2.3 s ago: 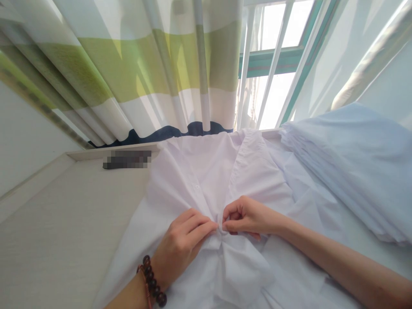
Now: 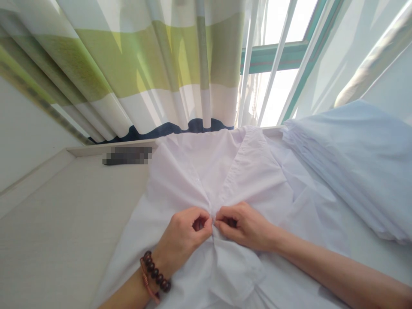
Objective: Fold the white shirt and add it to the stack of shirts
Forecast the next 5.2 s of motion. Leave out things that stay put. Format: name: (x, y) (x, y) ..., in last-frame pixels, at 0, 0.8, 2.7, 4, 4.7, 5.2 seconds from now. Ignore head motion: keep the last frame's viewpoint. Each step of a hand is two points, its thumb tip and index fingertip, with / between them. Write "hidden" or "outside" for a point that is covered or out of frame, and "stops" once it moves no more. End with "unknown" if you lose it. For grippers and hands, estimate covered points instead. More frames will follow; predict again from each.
white button-up shirt: (220, 239) (219, 233) (216, 241) (220, 236) (217, 224) (214, 221)
left hand: (208, 221)/(209, 228) (200, 214)/(200, 208) (201, 284)/(195, 289) (202, 224)/(207, 220) (198, 182)/(190, 195) (204, 184)/(202, 190)
right hand: (220, 226)/(222, 234) (225, 198)/(219, 187) (227, 261)/(221, 268) (229, 201)/(239, 208) (225, 180)/(230, 190) (213, 189)/(216, 192)

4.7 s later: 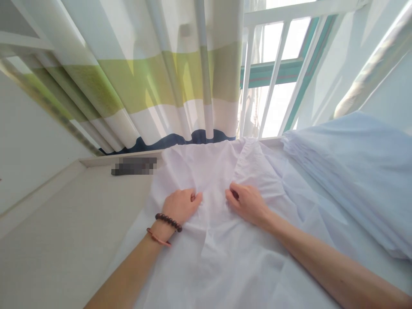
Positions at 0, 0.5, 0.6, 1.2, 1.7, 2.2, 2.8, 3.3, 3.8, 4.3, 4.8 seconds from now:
left hand: (202, 193)/(194, 205) (207, 195)/(205, 201) (209, 197)/(209, 197) (215, 200)/(214, 201) (214, 203)/(210, 201) (213, 201)/(211, 202) (213, 200)/(211, 205) (214, 201)/(213, 206) stops
right hand: (228, 191)/(233, 202) (216, 200)/(218, 204) (217, 196)/(220, 201) (216, 203)/(218, 205) (217, 203)/(217, 204) (217, 202)/(216, 202) (218, 203)/(215, 206) (216, 202)/(213, 201) (217, 203)/(214, 203) (215, 202)/(214, 206) (217, 199)/(216, 202)

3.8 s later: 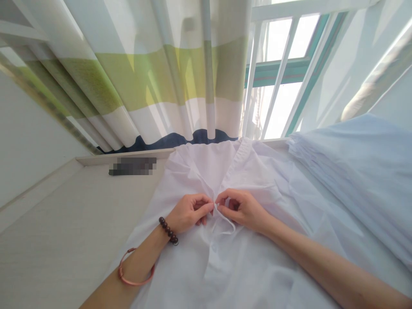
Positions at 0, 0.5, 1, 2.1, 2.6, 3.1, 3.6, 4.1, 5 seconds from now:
left hand: (217, 207)/(213, 212) (218, 208)/(213, 214) (218, 209)/(214, 214) (218, 207)/(214, 206) (216, 208)/(218, 202) (218, 205)/(219, 200) (220, 207)/(215, 207) (222, 210)/(216, 210) (216, 210)/(218, 206)
right hand: (220, 209)/(217, 208) (218, 208)/(216, 211) (219, 205)/(219, 208) (220, 207)/(219, 206) (221, 206)/(221, 205) (223, 202)/(224, 202) (222, 204)/(221, 204) (224, 207)/(221, 206) (219, 207)/(223, 209)

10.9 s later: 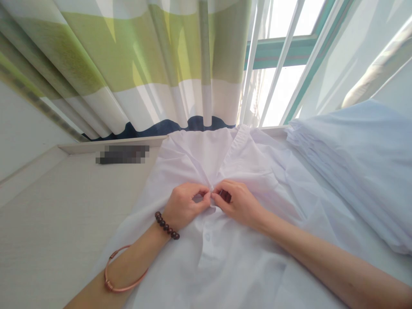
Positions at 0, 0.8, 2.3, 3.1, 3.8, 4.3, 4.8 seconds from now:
white button-up shirt: (217, 227) (217, 227) (216, 224) (216, 214) (216, 205) (215, 207) (214, 210)
left hand: (207, 194)/(209, 195) (211, 192)/(211, 195) (179, 222)/(178, 201) (197, 162)/(189, 167) (213, 176)/(208, 176) (191, 156)/(189, 161) (190, 153)/(188, 156)
right hand: (214, 196)/(216, 201) (216, 195)/(219, 203) (216, 195)/(232, 209) (219, 176)/(225, 185) (211, 173)/(217, 179) (230, 157)/(230, 162) (227, 157)/(228, 163)

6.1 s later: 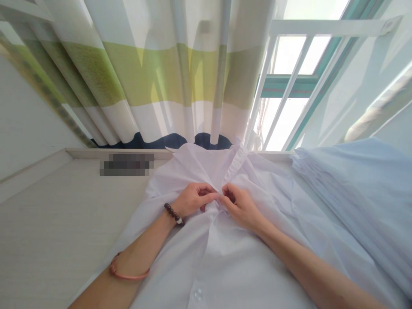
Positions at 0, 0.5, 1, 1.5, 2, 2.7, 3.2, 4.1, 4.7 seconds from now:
right hand: (221, 196)/(225, 200) (221, 197)/(223, 198) (222, 196)/(222, 198) (225, 199)/(224, 199) (221, 198)/(225, 203) (222, 199)/(225, 201) (224, 200)/(225, 201) (226, 202)/(227, 201) (224, 206)/(227, 205)

